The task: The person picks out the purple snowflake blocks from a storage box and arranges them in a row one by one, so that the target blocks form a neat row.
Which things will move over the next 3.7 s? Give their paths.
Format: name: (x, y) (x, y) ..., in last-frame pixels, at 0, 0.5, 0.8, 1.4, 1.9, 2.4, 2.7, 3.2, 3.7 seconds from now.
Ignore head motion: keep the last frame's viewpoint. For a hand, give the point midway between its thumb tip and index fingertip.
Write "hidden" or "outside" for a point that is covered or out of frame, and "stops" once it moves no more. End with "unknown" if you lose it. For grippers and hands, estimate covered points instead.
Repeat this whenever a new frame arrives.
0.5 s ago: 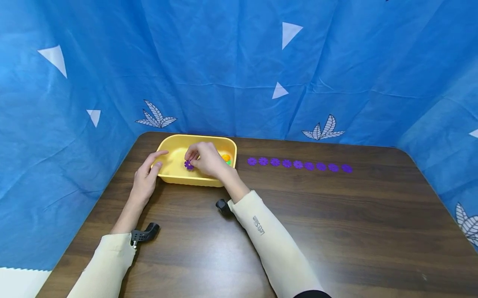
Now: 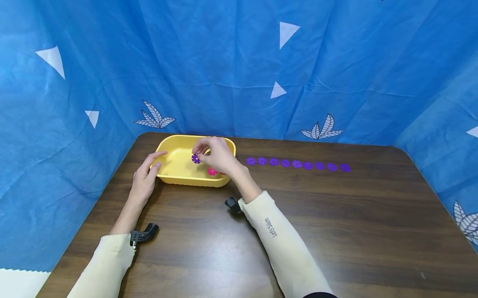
purple snowflake block: (196, 158) (232, 149) (254, 148) (301, 150) (342, 154) (359, 163) (358, 166) stops
right hand: (194, 155) (231, 146) (255, 144) (305, 145) (348, 149) (364, 158) (364, 161) (364, 160) (376, 155)

